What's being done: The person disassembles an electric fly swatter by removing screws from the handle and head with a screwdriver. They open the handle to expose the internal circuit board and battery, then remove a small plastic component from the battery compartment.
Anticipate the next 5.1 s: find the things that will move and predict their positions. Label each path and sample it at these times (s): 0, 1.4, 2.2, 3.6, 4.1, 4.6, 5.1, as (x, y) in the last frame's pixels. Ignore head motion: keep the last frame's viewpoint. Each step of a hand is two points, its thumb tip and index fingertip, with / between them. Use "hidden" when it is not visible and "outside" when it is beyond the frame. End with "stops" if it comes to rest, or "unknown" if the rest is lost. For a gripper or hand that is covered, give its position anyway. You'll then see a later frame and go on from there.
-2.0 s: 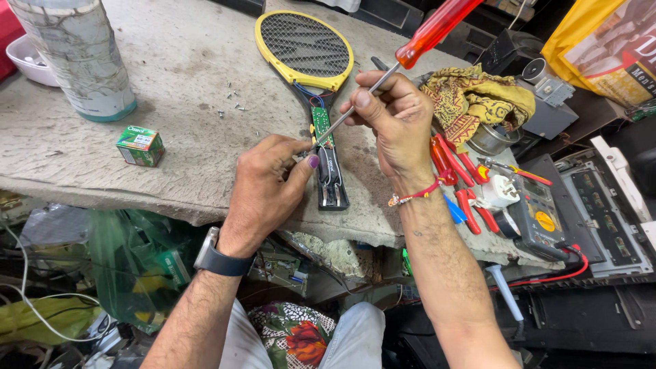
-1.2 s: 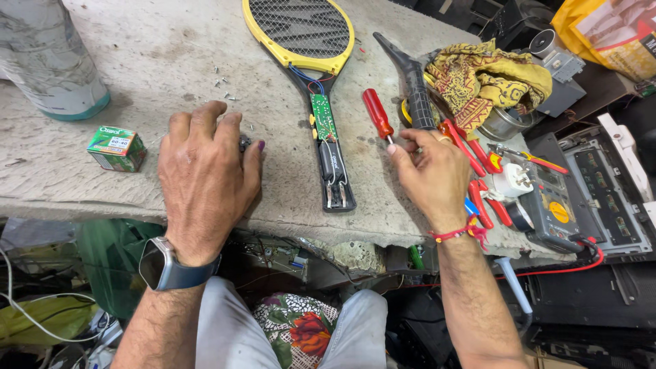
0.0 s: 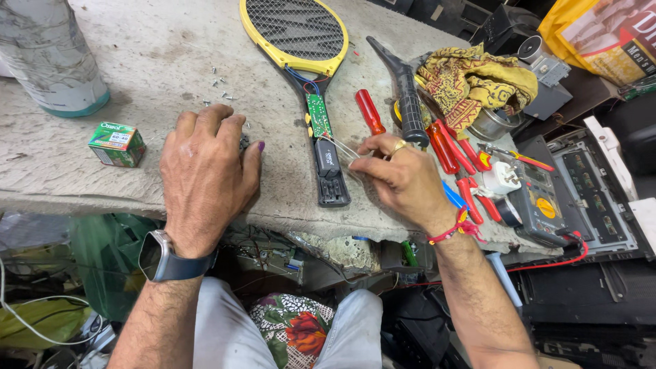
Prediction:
yellow and black electric fly swatter: (311, 86) (317, 116) stops
left hand: (258, 149)/(241, 118) (323, 244)/(339, 226) (326, 250)/(328, 234) (336, 258)/(343, 232) (327, 253)/(326, 233) (333, 250)/(341, 232) (329, 249)/(336, 232)
right hand: (367, 173)/(355, 164) (346, 255)/(351, 239) (361, 250)/(358, 234) (354, 255)/(352, 237) (360, 253)/(367, 228) (361, 255)/(373, 215) (371, 246)/(384, 227)

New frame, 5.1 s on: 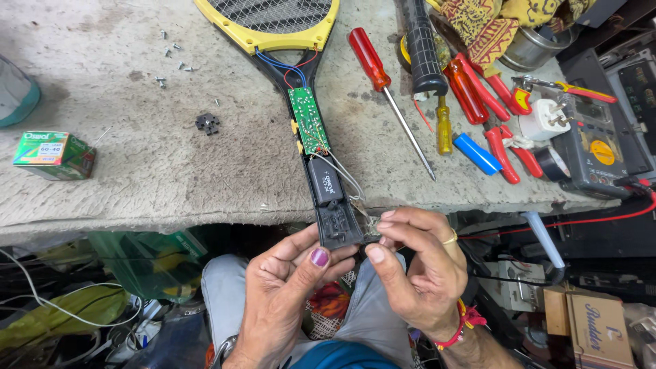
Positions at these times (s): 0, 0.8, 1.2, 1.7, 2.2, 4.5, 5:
small metal pin with black plastic base: (373, 239) (427, 167) (462, 129) (464, 135) (441, 130) hidden hidden
left hand: (322, 254)/(332, 225) (323, 256)/(327, 217) (329, 260)/(328, 228) (317, 249)/(356, 234) (319, 262)/(337, 265) (311, 276)/(311, 271) (312, 270)/(313, 265)
right hand: (372, 246)/(385, 224) (451, 172)/(437, 170) (483, 135)/(469, 131) (481, 149)/(469, 127) (460, 131)/(444, 125) unknown

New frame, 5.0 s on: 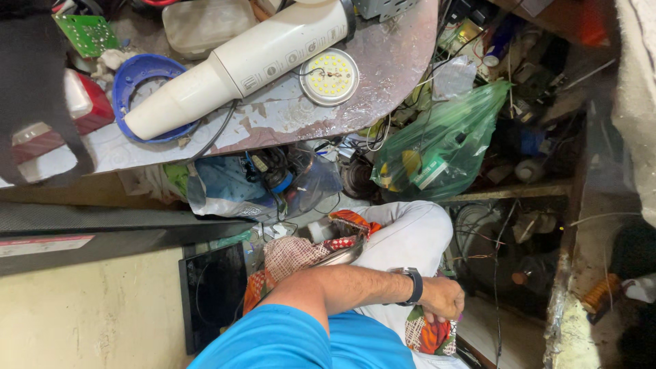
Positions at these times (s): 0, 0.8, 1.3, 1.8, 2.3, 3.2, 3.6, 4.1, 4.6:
left hand: (458, 320)/(456, 317) (443, 323)/(448, 321) (433, 324)/(438, 322) (427, 325)/(433, 322) (428, 322)/(435, 323) (431, 317)/(434, 317) (428, 327)/(433, 330) (432, 321)/(435, 321) (429, 323)/(433, 321)

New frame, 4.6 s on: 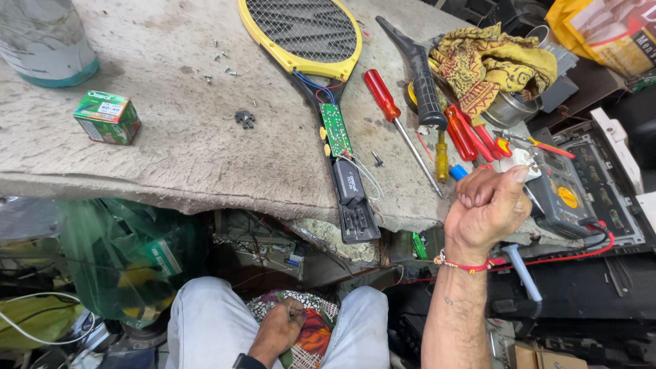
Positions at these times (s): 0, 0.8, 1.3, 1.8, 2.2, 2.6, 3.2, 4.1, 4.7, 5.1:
left hand: (301, 317)/(301, 309) (300, 318)/(301, 309) (303, 316)/(301, 308) (302, 319)/(301, 309) (303, 318)/(301, 308) (303, 317)/(301, 308) (303, 316)/(303, 307) (334, 327)/(334, 322) (332, 300)/(329, 285) (378, 256)/(341, 218)
right hand: (530, 176)/(486, 205) (530, 178)/(486, 208) (515, 170)/(484, 206) stops

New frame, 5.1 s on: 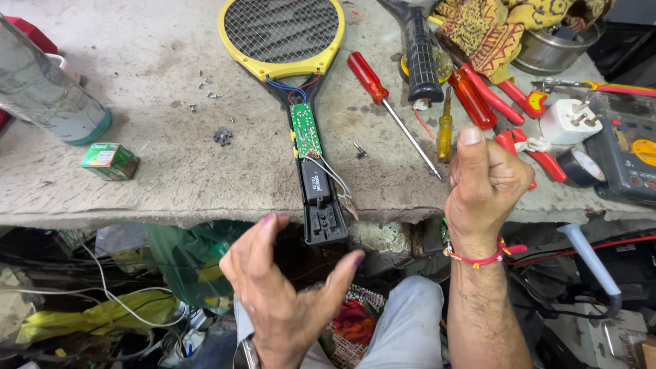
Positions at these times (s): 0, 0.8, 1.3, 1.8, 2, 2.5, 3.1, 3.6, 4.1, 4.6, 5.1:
yellow and black electric fly swatter: (297, 96) (297, 93) (285, 95) (272, 95) (275, 94) (272, 98) (260, 104) (272, 97) (263, 96) (252, 91) (252, 91)
left hand: (351, 254)/(272, 223) (310, 238)/(312, 216) (296, 234)/(296, 219) (294, 240)/(270, 215) (296, 240)/(294, 215) (289, 232)/(326, 231) (290, 237)/(302, 230) (296, 235)/(296, 225) (291, 231)/(313, 219) (297, 229)/(321, 232) (300, 236)/(320, 256)
right hand: (476, 130)/(461, 177) (470, 131)/(455, 182) (469, 130)/(460, 176) (464, 126)/(459, 176) stops

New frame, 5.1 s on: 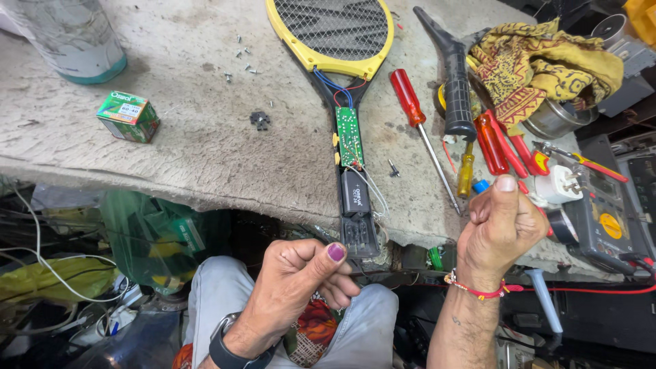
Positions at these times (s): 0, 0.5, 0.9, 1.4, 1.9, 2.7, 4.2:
left hand: (333, 251)/(345, 272) (307, 234)/(317, 241) (268, 130)/(272, 135) (246, 116)/(240, 115) (250, 123)/(238, 96) (261, 119)/(252, 113) (271, 129)/(259, 103)
right hand: (512, 181)/(488, 219) (511, 182)/(488, 217) (509, 184)/(483, 219) (503, 190)/(480, 223) (493, 192)/(472, 224) (295, 62)/outside (316, 106)/(315, 88)

